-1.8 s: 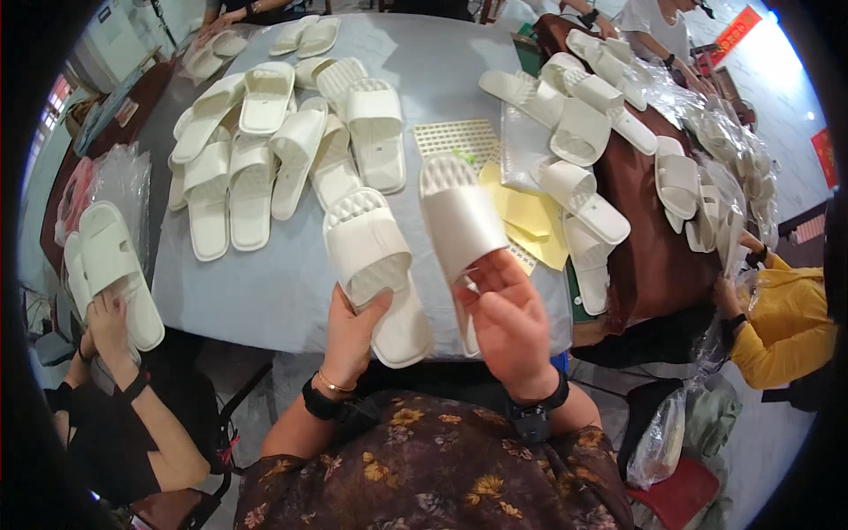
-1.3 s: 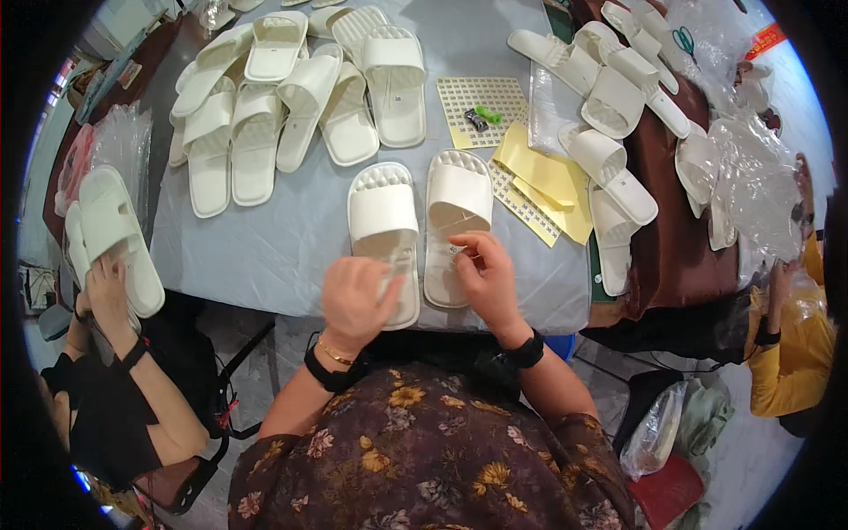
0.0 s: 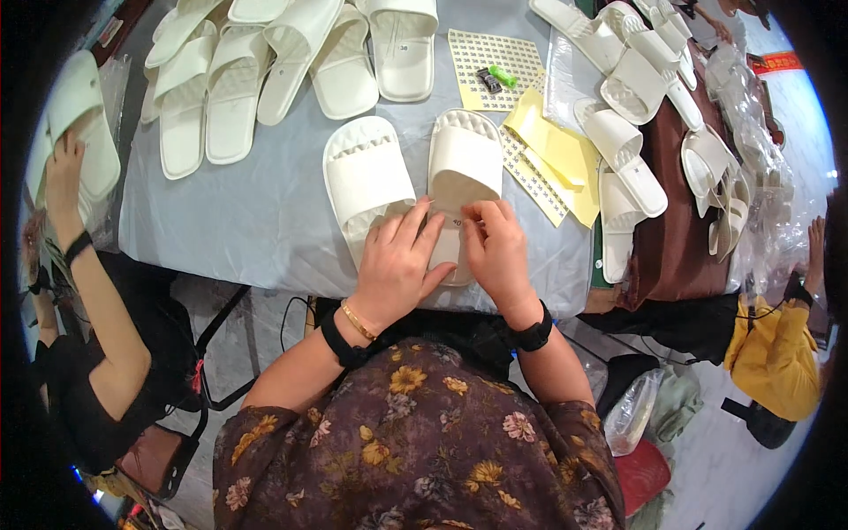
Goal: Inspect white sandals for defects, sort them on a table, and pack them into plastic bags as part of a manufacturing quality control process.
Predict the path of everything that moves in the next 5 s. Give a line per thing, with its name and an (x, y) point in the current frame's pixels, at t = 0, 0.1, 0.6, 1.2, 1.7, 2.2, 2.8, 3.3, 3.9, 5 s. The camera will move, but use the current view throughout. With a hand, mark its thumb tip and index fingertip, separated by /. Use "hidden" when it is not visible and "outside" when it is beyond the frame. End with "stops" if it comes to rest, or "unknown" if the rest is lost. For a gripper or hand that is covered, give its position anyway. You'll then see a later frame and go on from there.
white slide sandal: (464, 188) (464, 188) (467, 187) (468, 186) (468, 186) (464, 188) (460, 192) (383, 147) (249, 13) (249, 13)
white slide sandal: (371, 196) (370, 196) (374, 195) (374, 192) (374, 193) (371, 195) (372, 198) (298, 143) (187, 50) (187, 50)
left hand: (446, 265)/(439, 216) (446, 264)/(439, 215) (447, 265)/(439, 216) (448, 264)/(438, 216) (448, 264)/(439, 216) (444, 262)/(436, 217) (449, 243)/(434, 200) (388, 203)/(350, 137) (291, 145)/(275, 107) (387, 247)/(375, 218)
right hand: (463, 222)/(467, 218) (462, 221)/(467, 218) (469, 221)/(472, 218) (473, 225)/(472, 219) (466, 227)/(466, 219) (469, 221)/(471, 206) (486, 236)/(488, 227) (482, 233)/(482, 223) (643, 216)/(657, 193) (622, 103)/(622, 110)

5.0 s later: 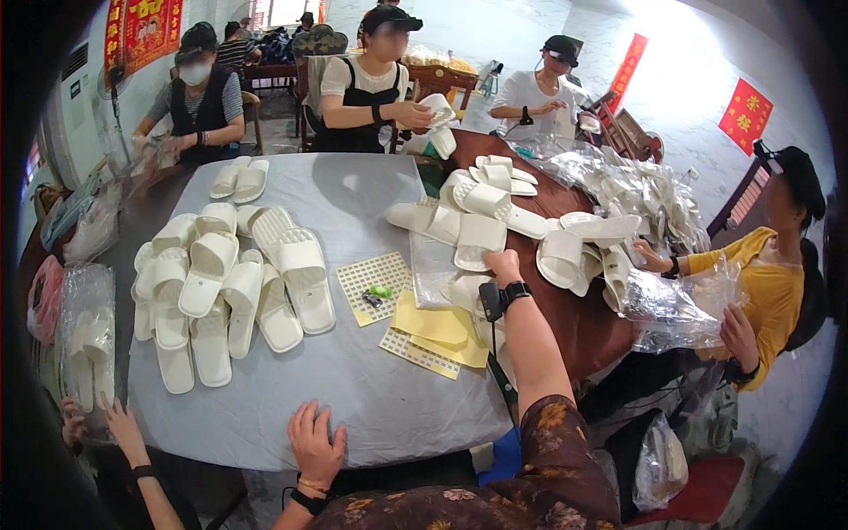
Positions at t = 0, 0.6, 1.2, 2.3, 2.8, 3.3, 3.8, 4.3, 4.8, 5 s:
white slide sandal: (496, 207) (489, 213) (329, 411) (370, 416) (376, 403) (378, 395) stops
white slide sandal: (480, 240) (531, 282) (394, 382) (318, 378) (319, 408) (318, 398) stops
left hand: (341, 430)/(326, 411) (333, 428)/(318, 407) (325, 431)/(316, 412) (339, 413)/(334, 404) (348, 412)/(339, 403) (396, 443)/(379, 410) stops
right hand: (487, 255)/(491, 259) (572, 286)/(555, 271) (450, 392)/(436, 382) (431, 387)/(432, 362) (393, 397)/(384, 373) (402, 428)/(400, 419) (399, 427)/(401, 423) (402, 426)/(400, 418) (397, 424)/(399, 421) (417, 412)/(419, 409)

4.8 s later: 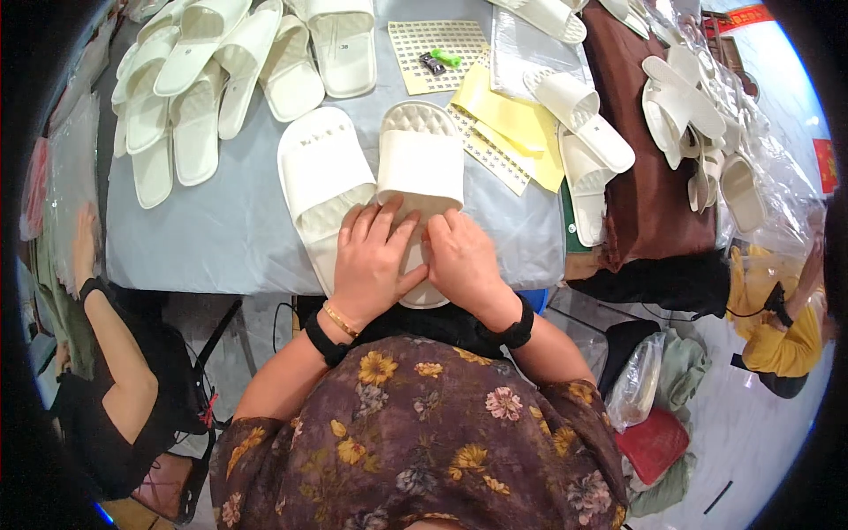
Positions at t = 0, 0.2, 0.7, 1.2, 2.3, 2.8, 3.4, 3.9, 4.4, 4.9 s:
small size sticker: hidden hidden hidden hidden hidden hidden hidden hidden (509, 180) (436, 242)
right hand: (429, 241)/(433, 238) (460, 230)/(463, 226) (520, 183)/(520, 184) (518, 181)/(525, 182) (498, 165)/(497, 161) (498, 167)/(497, 161) (498, 166)/(497, 161) (497, 167)/(498, 162) (509, 186)/(509, 174) (442, 247)/(436, 234)

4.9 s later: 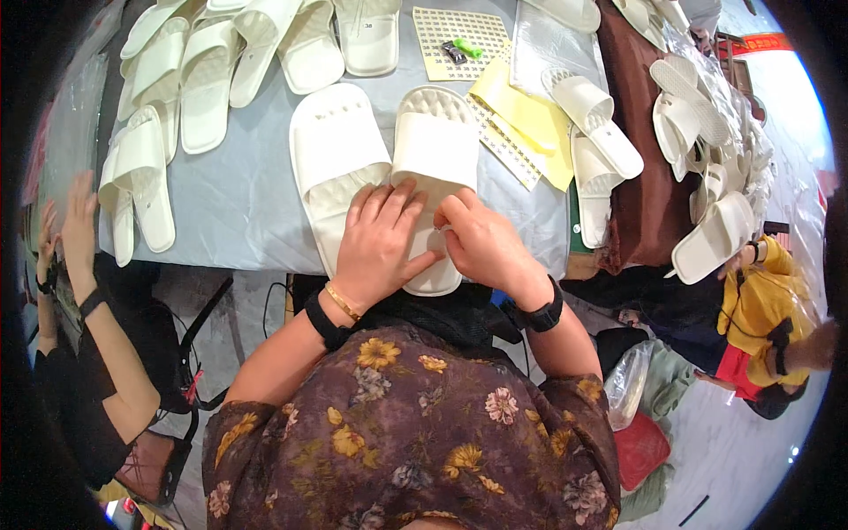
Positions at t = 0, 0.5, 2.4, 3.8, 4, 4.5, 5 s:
white slide sandal: (435, 183) (434, 182) (169, 60) (177, 48) stops
white slide sandal: (341, 172) (341, 172) (98, 45) (126, 52) stops
white sandal with notched strap: hidden hidden hidden (705, 178) (710, 169) (786, 147) (443, 106)
white sandal with notched strap: hidden hidden hidden (724, 189) (728, 185) hidden (433, 293)
left hand: (433, 251)/(422, 195) (433, 254)/(421, 197) (172, 62)/(147, 48) (322, 204)/(310, 172) (320, 208)/(308, 177) (317, 213)/(305, 177) (182, 269)/(237, 155)

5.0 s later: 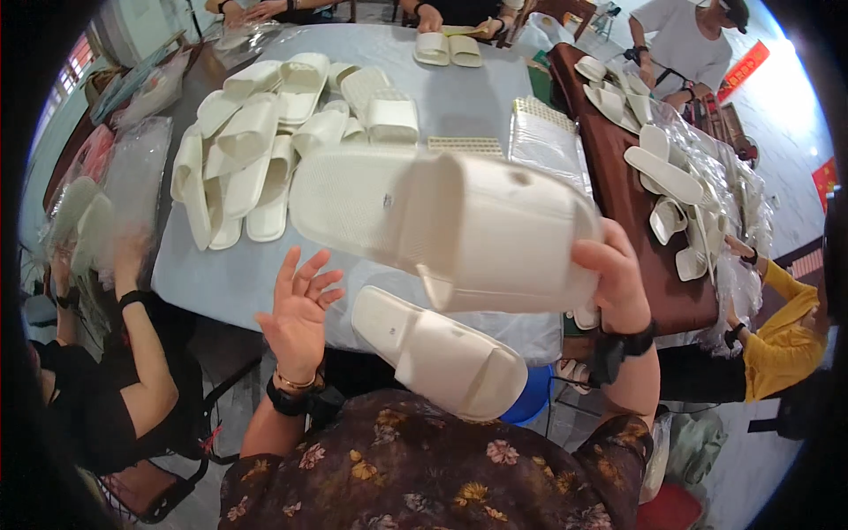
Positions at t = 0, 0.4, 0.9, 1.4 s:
white sandal with notched strap: (444, 225) (416, 249) (399, 260) (411, 282)
white sandal with notched strap: (437, 352) (411, 327) (430, 333) (366, 242)
left hand: (253, 315)/(298, 246) (328, 273)/(323, 258) (410, 326)/(410, 296) (381, 274)/(368, 272)
right hand: (578, 248)/(549, 224) (486, 249)/(481, 255) (464, 265)/(473, 258) (470, 289)/(475, 261)

